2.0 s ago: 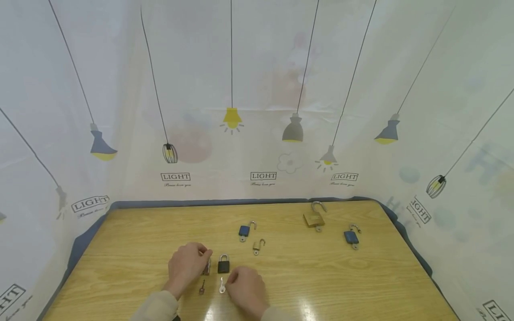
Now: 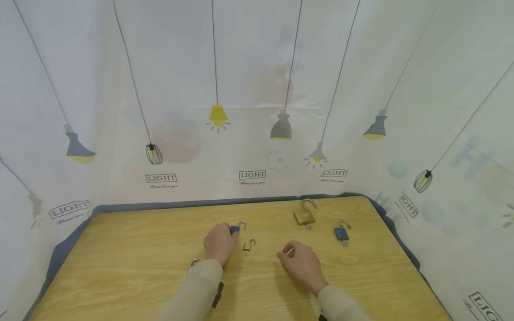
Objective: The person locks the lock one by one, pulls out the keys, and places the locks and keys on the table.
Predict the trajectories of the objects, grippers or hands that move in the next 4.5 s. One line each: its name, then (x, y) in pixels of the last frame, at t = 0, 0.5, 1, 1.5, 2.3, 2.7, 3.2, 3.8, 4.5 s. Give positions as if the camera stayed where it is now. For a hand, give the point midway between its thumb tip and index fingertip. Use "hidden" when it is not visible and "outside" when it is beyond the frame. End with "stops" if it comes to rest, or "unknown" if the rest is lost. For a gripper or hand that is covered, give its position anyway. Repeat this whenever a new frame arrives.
blue padlock: (234, 230) (235, 230) (236, 231) (236, 232) (246, 236) (252, 246) (256, 259) stops
silver key of the blue padlock: hidden hidden hidden (236, 243) (245, 250) (251, 259) (256, 272) stops
left hand: (236, 231) (236, 231) (238, 233) (239, 234) (247, 234) (253, 243) (258, 254) stops
right hand: (280, 249) (278, 251) (279, 253) (278, 253) (274, 249) (272, 242) (267, 237) (265, 237) (262, 238)

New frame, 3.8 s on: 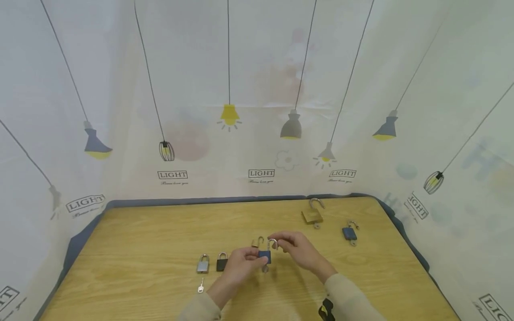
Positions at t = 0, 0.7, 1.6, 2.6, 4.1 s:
right hand: (274, 235) (271, 236) (267, 240) stops

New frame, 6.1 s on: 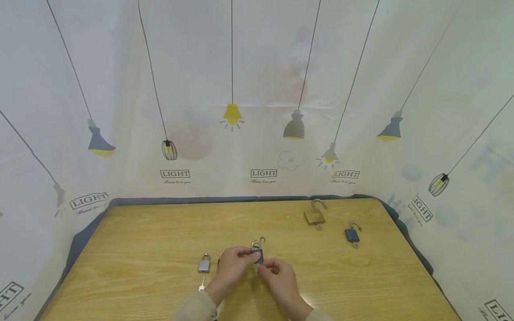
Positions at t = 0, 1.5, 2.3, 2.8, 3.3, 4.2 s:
blue padlock: (257, 255) (257, 255) (260, 258) (255, 253) (245, 254) (244, 265)
left hand: (260, 249) (259, 248) (261, 251) (256, 245) (247, 248) (247, 260)
right hand: (259, 260) (260, 262) (262, 265) (264, 268) stops

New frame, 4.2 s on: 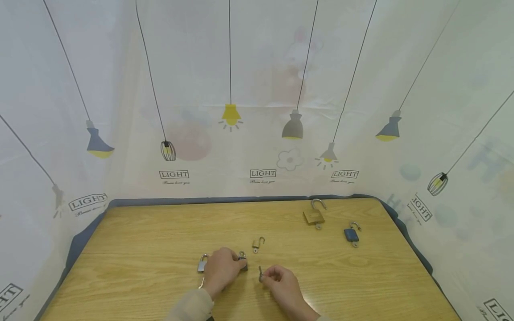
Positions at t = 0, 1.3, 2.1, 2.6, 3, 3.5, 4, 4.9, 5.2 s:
silver key of the blue padlock: (260, 274) (257, 276) (243, 282) stops
left hand: (246, 260) (240, 258) (226, 246) (226, 246) (227, 247) (228, 248) (235, 245) (254, 242) (256, 241)
right hand: (262, 271) (260, 272) (245, 279) (246, 280) (246, 280) (246, 279) (258, 271) (285, 255) (287, 255)

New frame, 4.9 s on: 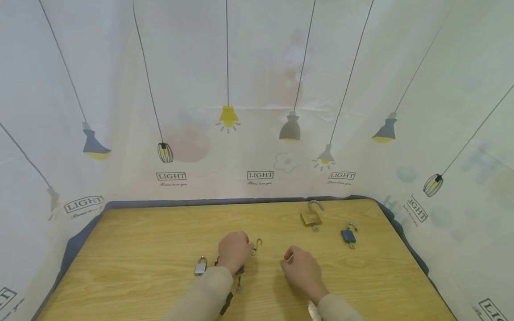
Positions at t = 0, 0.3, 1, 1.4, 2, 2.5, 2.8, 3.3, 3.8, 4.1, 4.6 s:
small brass padlock: (255, 246) (256, 245) (256, 245) (256, 246) (260, 247) (266, 252) (266, 256) stops
small key of the brass padlock: (254, 253) hidden hidden hidden hidden (264, 261) (264, 265) stops
left hand: (251, 244) (253, 243) (255, 243) (255, 243) (260, 246) (266, 249) (266, 251) unknown
right hand: (283, 256) (284, 257) (285, 258) (284, 258) (285, 255) (279, 242) (273, 241) (268, 242) (265, 244) stops

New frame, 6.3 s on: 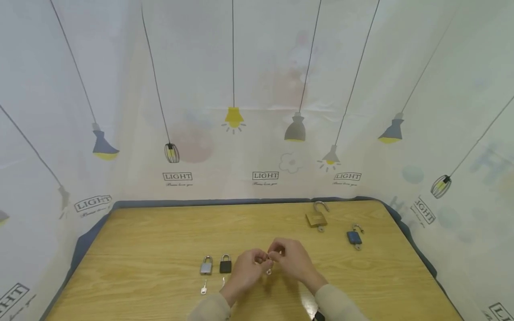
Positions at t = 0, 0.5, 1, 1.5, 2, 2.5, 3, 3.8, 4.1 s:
small brass padlock: (269, 262) (265, 255) (265, 254) (265, 254) (265, 254) (266, 255) (266, 255) (263, 251) (261, 253)
left hand: (272, 256) (268, 249) (267, 248) (267, 248) (268, 248) (268, 250) (268, 250) (265, 245) (263, 248)
right hand: (269, 250) (274, 256) (266, 260) (266, 258) (266, 258) (268, 259) (267, 259) (266, 266) (269, 264)

